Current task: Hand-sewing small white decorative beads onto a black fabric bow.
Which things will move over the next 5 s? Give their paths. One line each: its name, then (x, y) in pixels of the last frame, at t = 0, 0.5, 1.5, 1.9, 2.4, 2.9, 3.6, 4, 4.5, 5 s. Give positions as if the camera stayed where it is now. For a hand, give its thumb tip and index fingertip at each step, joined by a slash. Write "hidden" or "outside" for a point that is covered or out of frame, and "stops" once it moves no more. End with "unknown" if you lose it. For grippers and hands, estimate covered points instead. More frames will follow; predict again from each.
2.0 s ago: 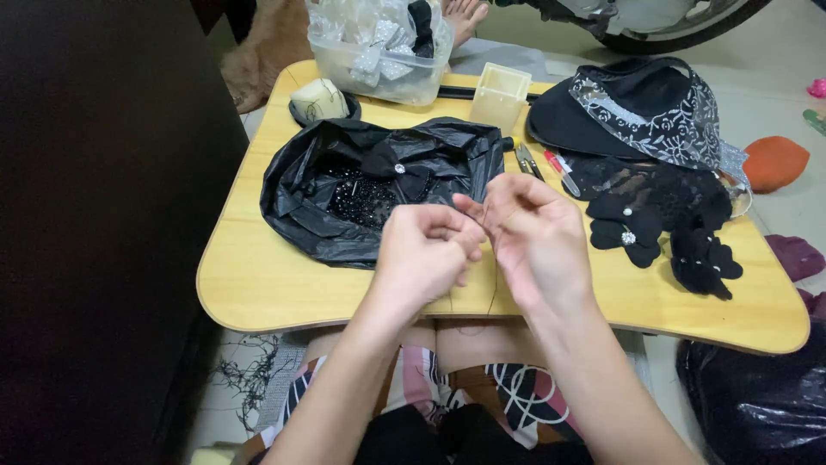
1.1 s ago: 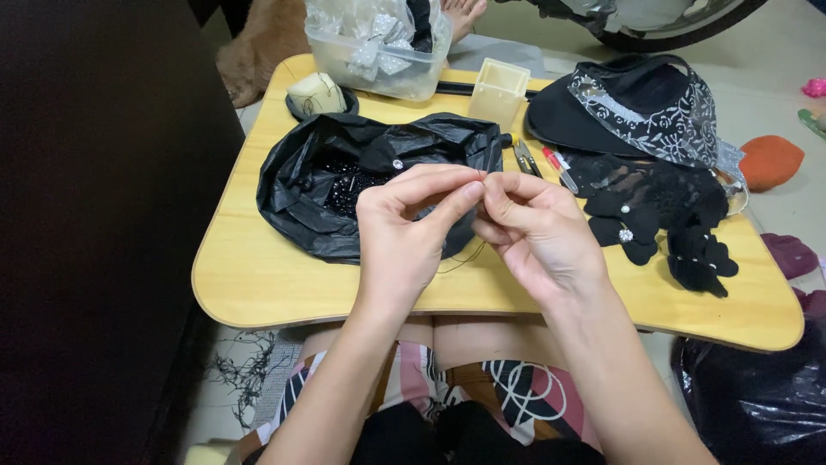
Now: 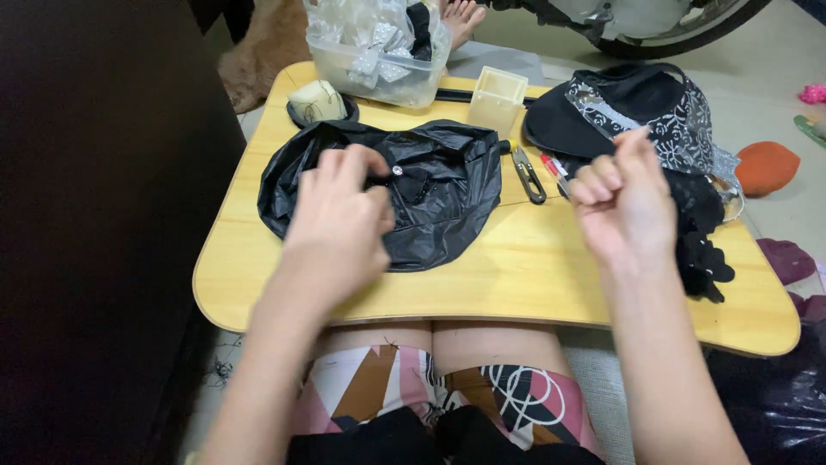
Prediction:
needle with black thread: (555, 196) (569, 209) (430, 208) (434, 207) (434, 205) (445, 203) (439, 205) (513, 215) (538, 196) (528, 225)
left hand: (380, 228)/(380, 227) (360, 212)/(356, 218) (422, 206)/(424, 215) (433, 206)/(422, 216) (431, 209)/(427, 219) (421, 200)/(426, 205) (437, 204)/(439, 208) (331, 168)/(342, 181) (290, 173)/(296, 180) (347, 172)/(354, 168)
right hand: (650, 125)/(628, 142) (648, 141)/(637, 153) (432, 211)/(433, 222) (438, 203)/(437, 222) (439, 199)/(441, 220) (453, 193)/(447, 213) (440, 201)/(438, 219) (562, 166)/(555, 158) (616, 168)/(598, 160) (598, 169)/(578, 166)

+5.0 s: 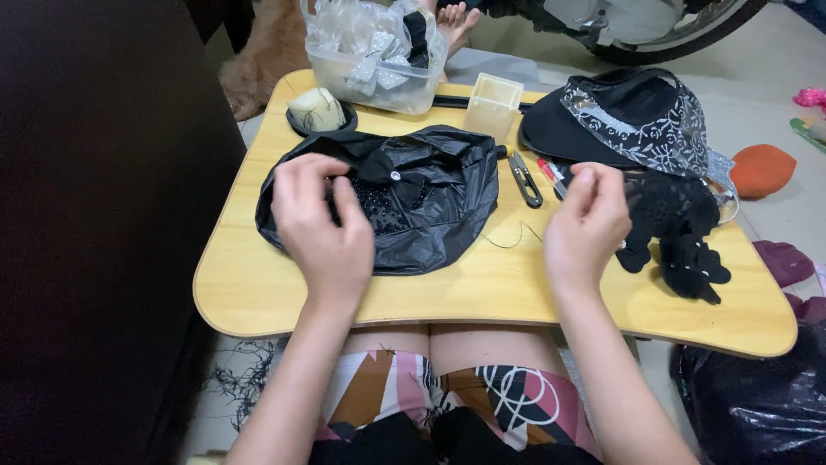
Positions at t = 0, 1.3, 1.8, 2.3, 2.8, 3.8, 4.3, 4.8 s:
black fabric bow with rhinestone center: (395, 176) (406, 170) (412, 184) (410, 216) (416, 219) (411, 224) (410, 224) (421, 218)
needle with black thread: (521, 230) (535, 245) (533, 245) (532, 244) hidden hidden hidden (533, 245)
left hand: (341, 179)/(348, 175) (412, 165)/(410, 148) (434, 185)/(412, 161) (409, 174)/(408, 184) (401, 175)/(407, 188) (407, 181)/(412, 190) (408, 181)/(411, 187) (404, 180)/(411, 184)
right hand: (588, 174)/(569, 172) (457, 155)/(443, 163) (443, 166)/(439, 170) (431, 175)/(428, 187) (425, 176)/(427, 184) (424, 182)/(426, 195) (423, 186)/(426, 200) (430, 177)/(432, 190)

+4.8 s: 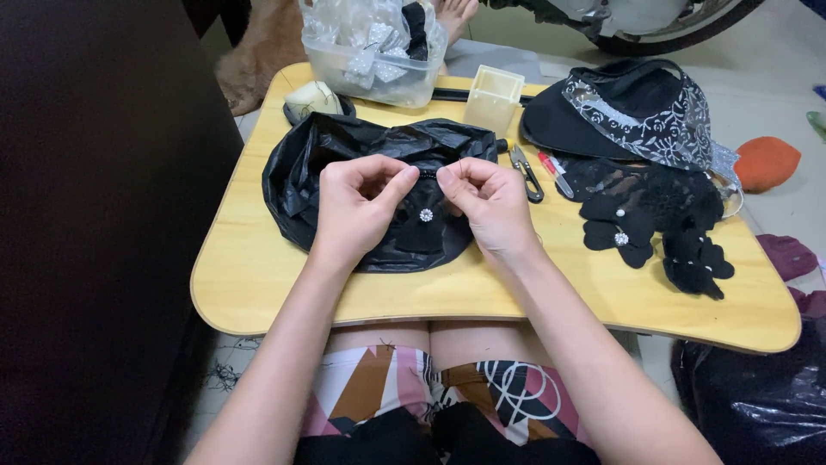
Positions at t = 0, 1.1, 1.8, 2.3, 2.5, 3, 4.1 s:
needle with black thread: (538, 242) (528, 243) (530, 242) (528, 243) (528, 245) (527, 242) (519, 241)
right hand: (434, 172)/(436, 185) (418, 164)/(426, 189) (439, 156)/(435, 179) (437, 156)/(434, 182) (432, 160)/(432, 186) (429, 158)/(428, 188) (424, 165)/(429, 192)

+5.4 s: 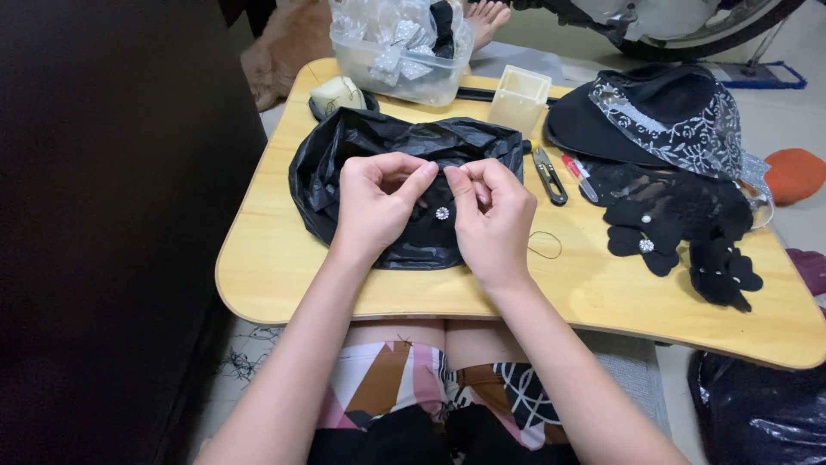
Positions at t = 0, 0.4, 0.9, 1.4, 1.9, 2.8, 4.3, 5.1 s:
black fabric bow with rhinestone center: (440, 213) (423, 201) (422, 204) (422, 205) (421, 206) (425, 205) (432, 201) (432, 202)
needle with black thread: (543, 244) (529, 245) stops
left hand: (426, 171)/(435, 171) (410, 155)/(419, 154) (414, 159)/(417, 162) (413, 160)/(417, 162) (415, 160)/(419, 162) (421, 165)/(423, 165) (425, 161)/(425, 158) (422, 158)/(429, 160)
right hand: (449, 165)/(453, 187) (428, 155)/(431, 171) (430, 164)/(430, 181) (431, 166)/(429, 184) (431, 167)/(429, 186) (439, 162)/(442, 183) (451, 158)/(450, 179) (451, 158)/(449, 180)

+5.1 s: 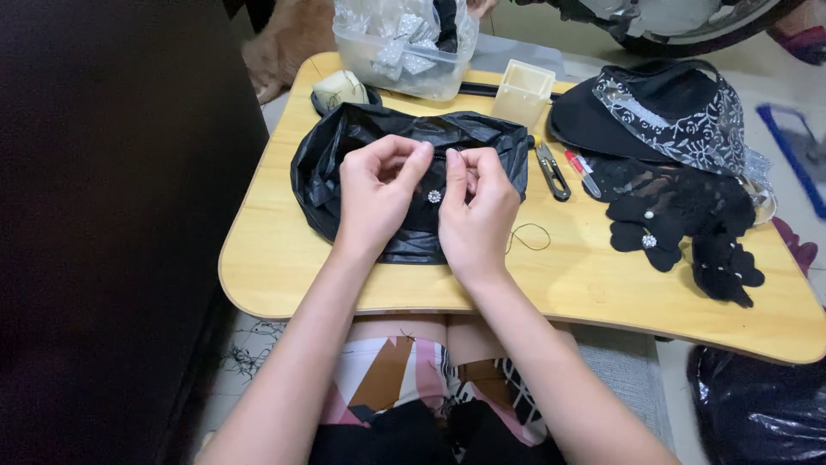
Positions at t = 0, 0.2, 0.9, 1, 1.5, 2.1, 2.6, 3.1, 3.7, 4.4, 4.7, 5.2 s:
black fabric bow with rhinestone center: (434, 195) (431, 200) (443, 160) (453, 161) (426, 143) (419, 158) (414, 160) (413, 164) (416, 161) stops
left hand: (424, 151)/(430, 153) (435, 155)/(437, 156) (451, 176)/(439, 167) (455, 183)/(445, 169) (402, 133)/(403, 130) (395, 129)/(405, 129) (390, 128)/(398, 129) (393, 127)/(398, 130) (384, 128)/(395, 135) stops
right hand: (453, 150)/(450, 173) (446, 152)/(444, 172) (473, 144)/(464, 157) (486, 144)/(472, 158) (471, 145)/(462, 163) (453, 141)/(451, 179) (446, 145)/(446, 180) (439, 148)/(442, 177) (455, 143)/(456, 185) stops

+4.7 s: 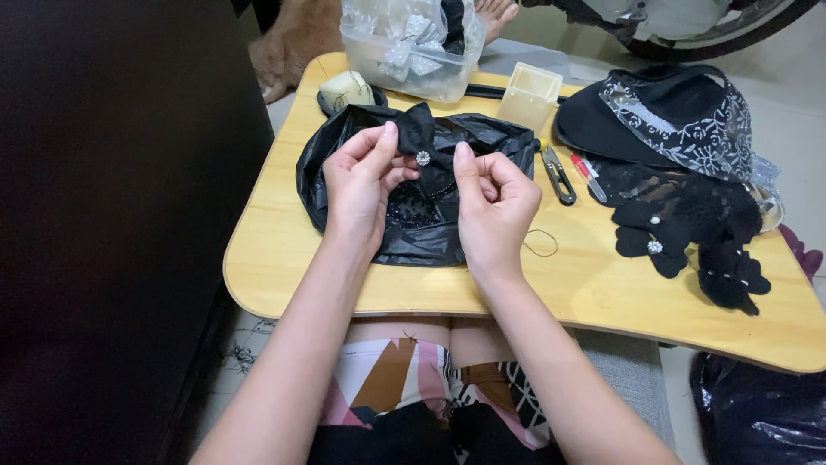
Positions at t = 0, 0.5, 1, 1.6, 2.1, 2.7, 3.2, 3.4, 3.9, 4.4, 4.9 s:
black fabric bow with rhinestone center: (425, 158) (424, 158) (424, 156) (424, 170) (438, 198) (437, 204) (435, 207) (441, 205) (437, 197) (455, 170) (443, 191)
left hand: (389, 123)/(403, 132) (390, 125)/(404, 134) (390, 123)/(404, 134) (401, 130)/(411, 142) (431, 149)/(432, 160) (438, 157)/(436, 163) (439, 167)/(440, 167) (436, 157)/(437, 167) (449, 161)/(445, 162) (457, 178)/(452, 161) (448, 181)/(444, 169)
right hand: (461, 146)/(461, 191) (460, 147)/(460, 193) (458, 147)/(458, 193) (472, 139)/(455, 170) (447, 148)/(451, 182) (453, 151)/(454, 182) (450, 154)/(455, 190) (459, 151)/(462, 186) (457, 149)/(457, 180) (475, 140)/(469, 171) (454, 153)/(461, 177)

